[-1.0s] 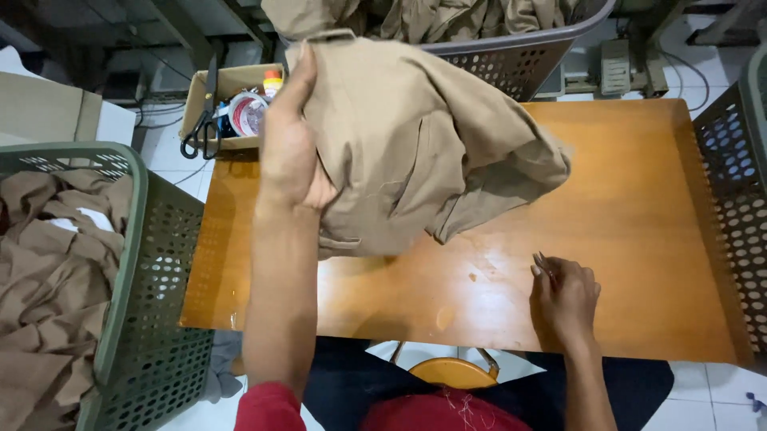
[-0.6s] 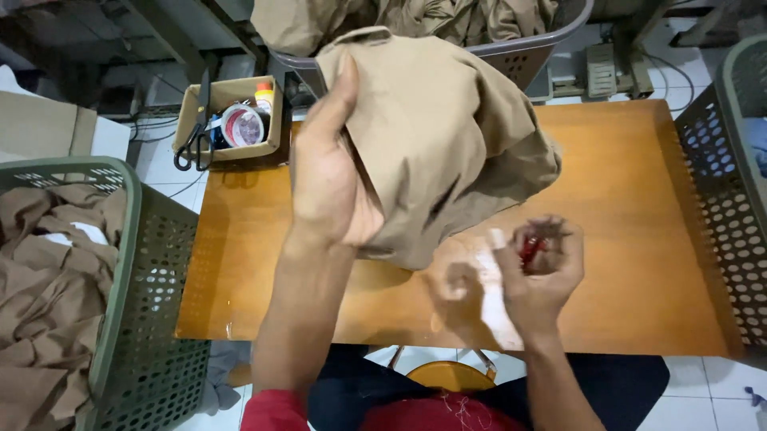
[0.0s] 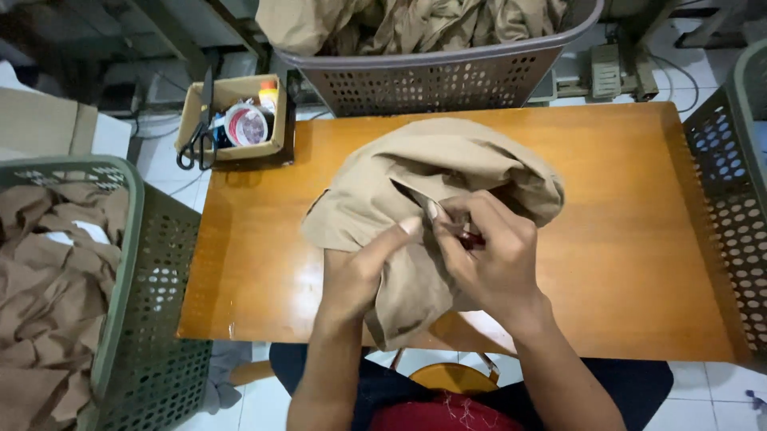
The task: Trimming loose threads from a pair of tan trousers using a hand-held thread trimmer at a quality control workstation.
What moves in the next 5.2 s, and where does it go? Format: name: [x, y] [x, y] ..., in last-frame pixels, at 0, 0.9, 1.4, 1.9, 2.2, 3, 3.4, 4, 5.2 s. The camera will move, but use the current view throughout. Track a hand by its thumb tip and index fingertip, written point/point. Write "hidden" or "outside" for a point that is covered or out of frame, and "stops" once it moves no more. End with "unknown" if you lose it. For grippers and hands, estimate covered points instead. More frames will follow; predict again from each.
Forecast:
tan trousers: [425, 210] [422, 216] [424, 216] [421, 211] [424, 211] [424, 214] [427, 212] [422, 210] [407, 203]
red thread trimmer: [470, 238] [486, 226] [497, 227] [487, 232] [480, 237] [491, 213] [493, 210] [524, 281] [476, 268]
left hand: [430, 222]/[421, 185] [374, 242]/[384, 250] [396, 242]/[386, 252] [408, 231]/[408, 244] [413, 244]/[410, 260] [411, 237]/[388, 264] [405, 209]/[411, 204] [382, 237]/[380, 228] [325, 193]/[330, 160]
right hand: [440, 210]/[440, 212] [452, 197]/[450, 197] [462, 204]/[465, 193] [431, 244]/[442, 208] [437, 244]/[442, 235] [456, 231]/[460, 210] [458, 215]/[459, 198] [493, 264]/[498, 241] [408, 272]/[430, 228]

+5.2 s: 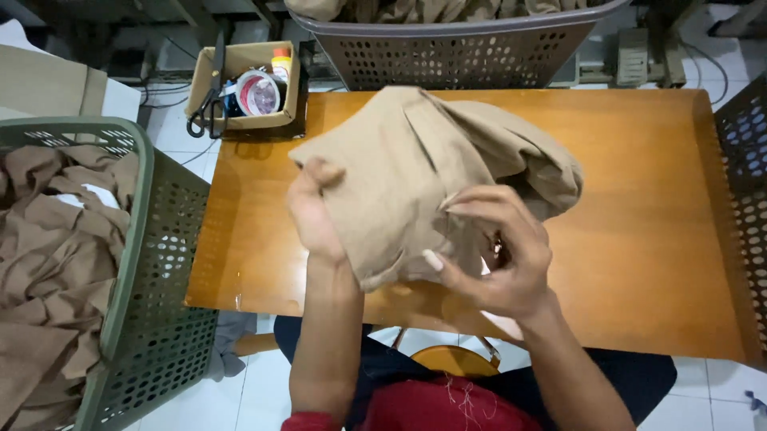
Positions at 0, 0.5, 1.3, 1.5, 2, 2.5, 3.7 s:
tan trousers: [425, 180] [436, 127] [464, 177] [467, 196] [471, 196] [466, 206] [473, 209]
red thread trimmer: [496, 249] [545, 208] [554, 275] [538, 278] hidden hidden hidden
left hand: [340, 165]/[347, 131] outside [403, 246]/[363, 257] [407, 255]/[413, 264] [408, 267]/[391, 290] [422, 283]/[412, 279] [431, 373]/[410, 369]
right hand: [425, 250]/[451, 205] [508, 171]/[513, 185] [532, 220]/[518, 266] [516, 229]/[521, 248] [440, 255]/[482, 215] [460, 234]/[456, 223] [548, 255]/[556, 250]

